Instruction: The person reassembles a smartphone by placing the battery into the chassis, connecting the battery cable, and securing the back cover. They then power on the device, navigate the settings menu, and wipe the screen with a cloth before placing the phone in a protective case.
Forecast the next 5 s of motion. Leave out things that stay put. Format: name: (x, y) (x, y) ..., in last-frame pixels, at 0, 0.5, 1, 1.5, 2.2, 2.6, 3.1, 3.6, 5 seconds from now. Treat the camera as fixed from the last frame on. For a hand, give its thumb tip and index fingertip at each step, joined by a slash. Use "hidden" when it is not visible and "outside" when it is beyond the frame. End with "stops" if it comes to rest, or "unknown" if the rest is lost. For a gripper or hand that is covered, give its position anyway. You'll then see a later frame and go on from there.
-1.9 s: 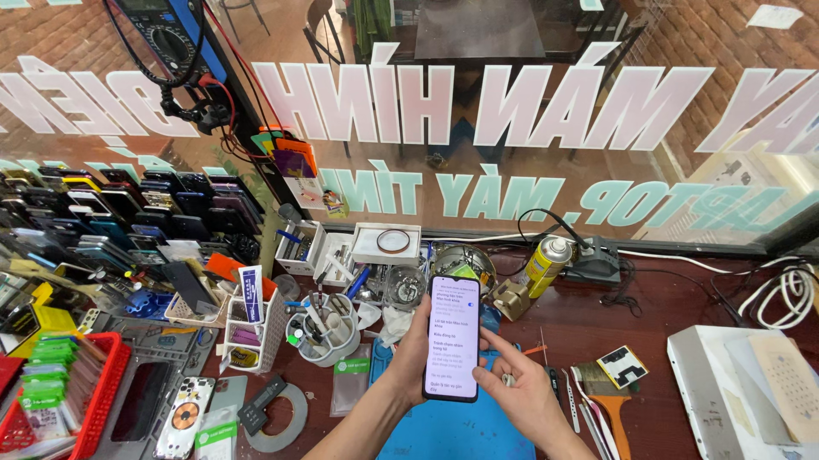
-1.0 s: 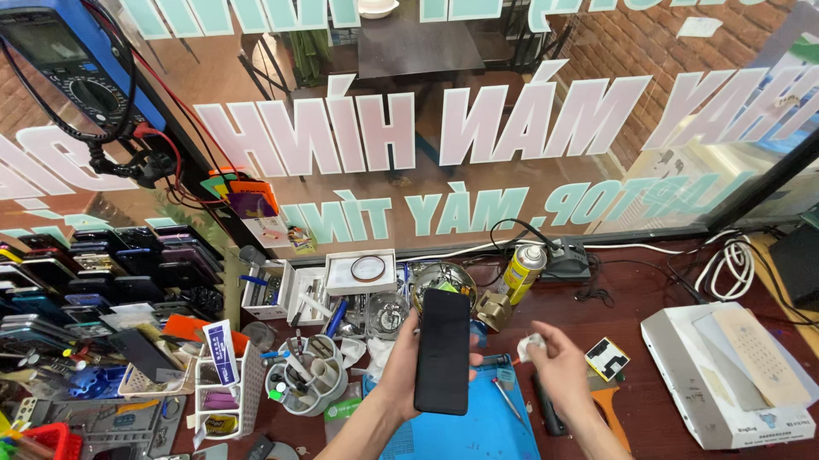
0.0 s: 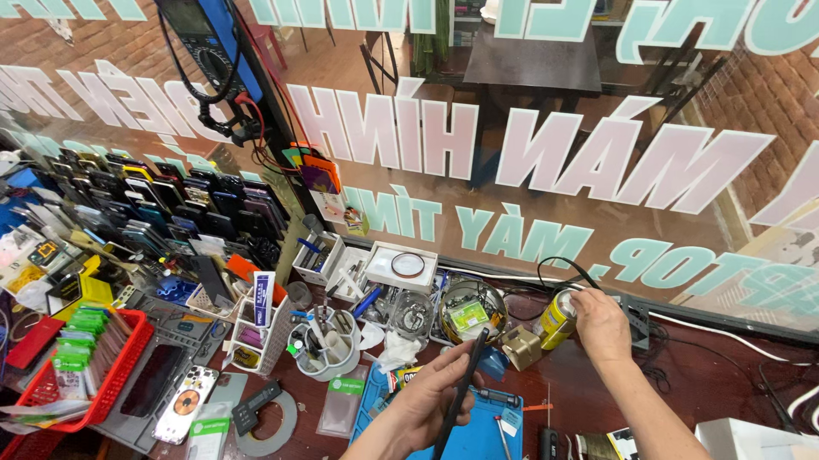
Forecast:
black smartphone: (461, 390) (434, 411) (460, 398) (433, 409) (442, 416) (447, 400) (431, 395) (440, 373) (441, 377)
small white wiping cloth: (571, 298) (451, 369) (403, 423) (456, 387) (476, 354) (466, 354) (492, 357) (389, 423) (415, 410)
left hand: (464, 358)/(477, 342) (461, 360)/(468, 378) (478, 374)/(481, 398) (471, 382)/(473, 397) (459, 395)/(484, 409) (464, 415)/(478, 394) (442, 400)/(462, 372) (426, 318)/(473, 345) (432, 313)/(481, 352)
right hand: (576, 302)/(575, 297) (477, 378)/(468, 360) (450, 423)/(433, 408) (465, 398)/(447, 386) (491, 363)/(489, 346) (495, 362)/(492, 346) (504, 356)/(502, 338) (423, 401)/(411, 386) (434, 393)/(434, 383)

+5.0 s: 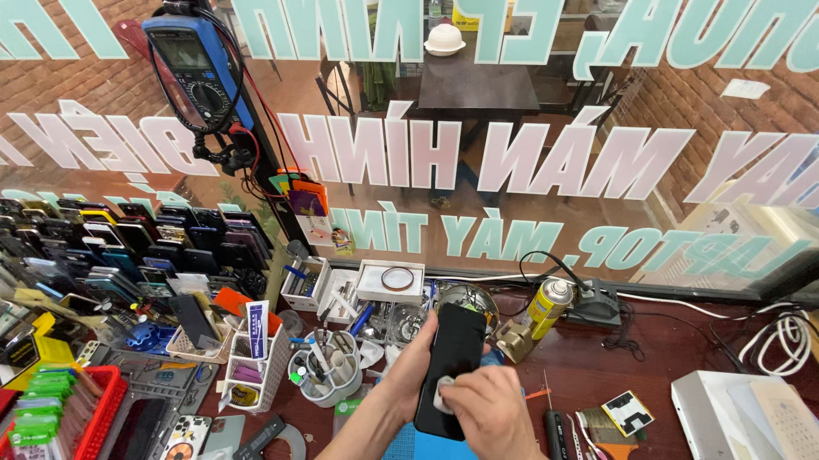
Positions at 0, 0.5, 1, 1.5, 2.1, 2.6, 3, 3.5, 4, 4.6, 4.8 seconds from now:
black smartphone: (452, 369) (453, 388) (455, 371) (452, 385) (457, 371) (452, 360) (448, 357) (450, 354) (450, 353) (437, 345) (448, 351)
small white wiping cloth: (444, 394) (455, 334) (463, 354) (448, 354) (448, 349) (438, 407) (438, 407) (432, 407) (434, 409) (490, 381) (492, 378)
left hand: (434, 311)/(484, 339) (440, 324)/(474, 348) (439, 311)/(484, 337) (448, 328)/(485, 348) (442, 310)/(492, 342) (416, 308)/(467, 324) (410, 303)/(457, 322) (419, 306)/(471, 329) (414, 304)/(473, 328) (389, 303)/(444, 305) (436, 315)/(454, 317)
right hand: (453, 381)/(452, 370) (458, 350)/(456, 339) (468, 358)/(466, 348) (453, 351)/(454, 343) (461, 353)/(459, 342) (453, 416)/(447, 405) (451, 413)/(448, 400) (445, 399)/(437, 387) (440, 414)/(438, 401) (498, 381)/(499, 367) (500, 380)/(492, 372)

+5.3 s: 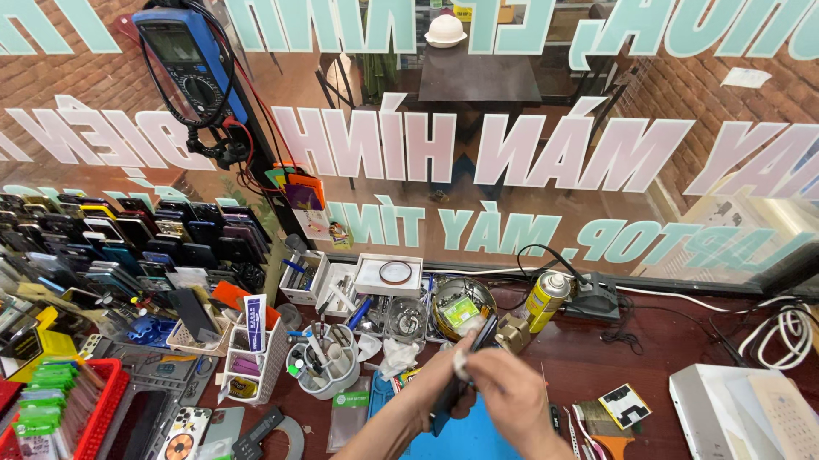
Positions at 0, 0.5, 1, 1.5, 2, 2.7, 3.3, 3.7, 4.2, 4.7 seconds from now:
black smartphone: (461, 374) (457, 386) (451, 364) (455, 364) (455, 361) (431, 367) (380, 393) (272, 374) (242, 359) (183, 364)
small white wiping cloth: (462, 365) (492, 312) (483, 365) (482, 376) (484, 376) (466, 373) (379, 325) (327, 320) (307, 313) (249, 303)
left hand: (468, 332)/(485, 362) (447, 339)/(483, 372) (452, 346)/(442, 315) (447, 350)/(434, 312) (448, 346)/(438, 307) (413, 329)/(423, 327) (365, 342)/(398, 358) (271, 332)/(303, 337) (227, 385)/(232, 346) (161, 341)/(198, 331)
right hand: (479, 367)/(476, 355) (499, 324)/(498, 317) (489, 359)/(480, 342) (483, 375)/(486, 352) (483, 375)/(489, 348) (472, 372)/(472, 354) (386, 327)/(388, 316) (327, 322)/(331, 314) (311, 316)/(310, 312) (248, 309)/(247, 304)

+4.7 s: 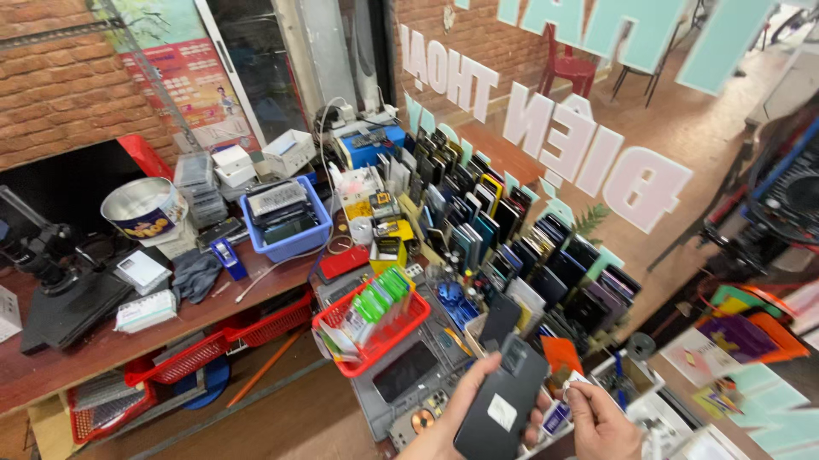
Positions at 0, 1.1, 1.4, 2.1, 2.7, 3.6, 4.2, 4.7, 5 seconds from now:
black smartphone: (502, 400) (287, 274) (298, 235) (307, 228) (324, 214) (306, 173) (290, 154) (316, 181) (310, 176)
small white wiping cloth: (575, 385) (423, 315) hidden hidden hidden hidden hidden hidden hidden
yellow rubber band: hidden hidden hidden hidden (373, 214) (310, 156) (297, 157) (325, 187) (318, 173)
left hand: (497, 358)/(536, 387) (283, 247)/(305, 259) (298, 209)/(319, 229) (306, 216)/(322, 221) (324, 202)/(340, 208) (303, 153)/(322, 158) (278, 135)/(298, 137) (302, 157)/(312, 153) (301, 163)/(313, 158)
right hand: (571, 391)/(571, 382) (420, 297)/(425, 299) (375, 288)/(378, 286) (380, 244)/(382, 245) (371, 211)/(373, 214) (309, 178)/(310, 172) (321, 210)/(331, 196) (339, 207)/(341, 207) (322, 197)/(330, 191)

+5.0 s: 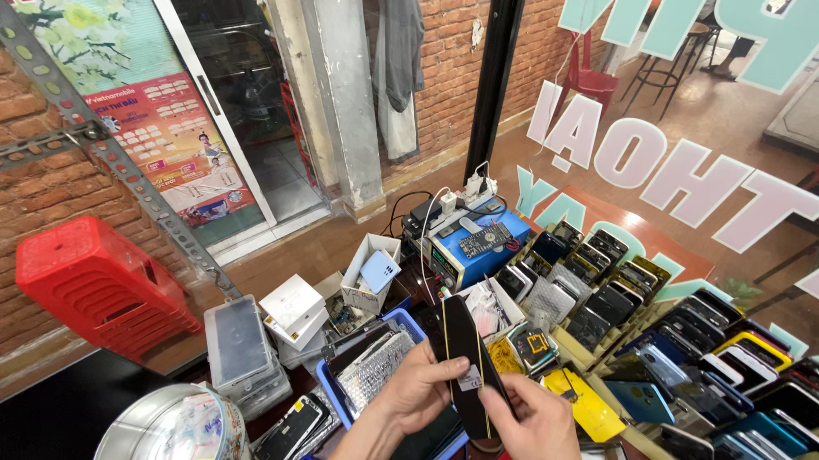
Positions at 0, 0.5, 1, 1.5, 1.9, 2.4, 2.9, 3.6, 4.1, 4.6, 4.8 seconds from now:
black smartphone: (466, 364) (460, 369) (472, 371) (475, 384) (443, 388) (408, 404) (407, 406) (417, 416) (421, 419) (455, 416) (473, 427)
yellow rubber band: (480, 358) (478, 376) (484, 365) (478, 374) (438, 354) (399, 376) (401, 378) (411, 391) (415, 392) (464, 392) (483, 405)
yellow rubber band: hidden hidden hidden hidden hidden hidden (499, 375) (513, 376) (514, 394) (511, 372) (505, 360)
left hand: (468, 360)/(475, 338) (457, 352)/(461, 340) (474, 378)/(479, 366) (462, 362)/(471, 356) (438, 368)/(442, 354) (394, 373)/(405, 374) (398, 373)/(407, 375) (409, 382)/(419, 380) (411, 383)/(424, 383) (453, 397)/(459, 389) (466, 401)/(475, 399)
right hand: (489, 395)/(493, 377) (481, 388)/(480, 385) (491, 392)/(490, 373) (495, 390)/(491, 370) (515, 350)/(510, 341) (500, 381)/(501, 374) (499, 374)/(500, 371) (510, 371)/(512, 368) (510, 374)/(512, 373) (510, 376)/(510, 374) (508, 363)/(507, 360)

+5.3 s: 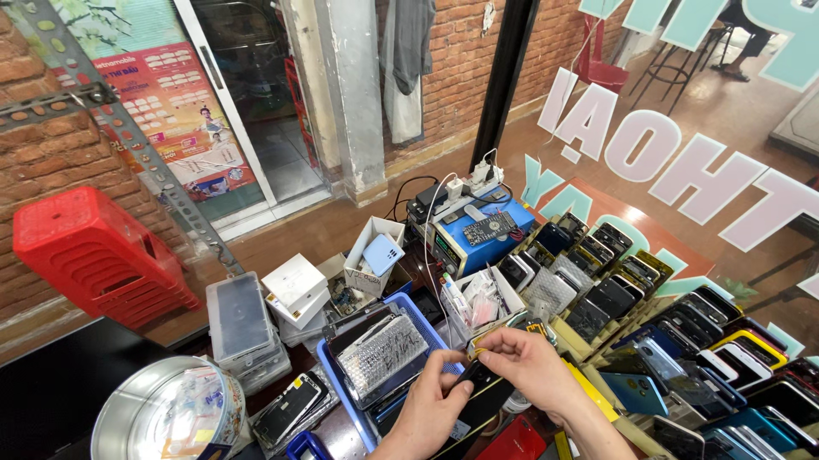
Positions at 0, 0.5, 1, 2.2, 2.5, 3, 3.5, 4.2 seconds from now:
black smartphone: (471, 402) (471, 408) (440, 337) (454, 374) (452, 359) (448, 356) (469, 369) (476, 407)
yellow rubber band: (484, 390) (481, 387) (435, 308) (437, 350) (433, 333) (425, 345) (443, 370) (490, 379)
yellow rubber band: (475, 351) (478, 355) (452, 321) (455, 345) (449, 329) (442, 334) (481, 355) (494, 397)
left hand: (468, 386)/(463, 363) (469, 377)/(474, 354) (420, 294)/(425, 279) (410, 318)/(427, 319) (409, 318)/(421, 313) (405, 336)/(414, 333) (436, 354)/(437, 340) (479, 381)/(487, 368)
right hand: (482, 358)/(476, 352) (495, 360)/(492, 353) (465, 443)/(464, 414) (496, 365)/(475, 359) (486, 382)/(477, 355) (495, 390)/(495, 349) (515, 366)/(513, 332) (532, 335)/(515, 360)

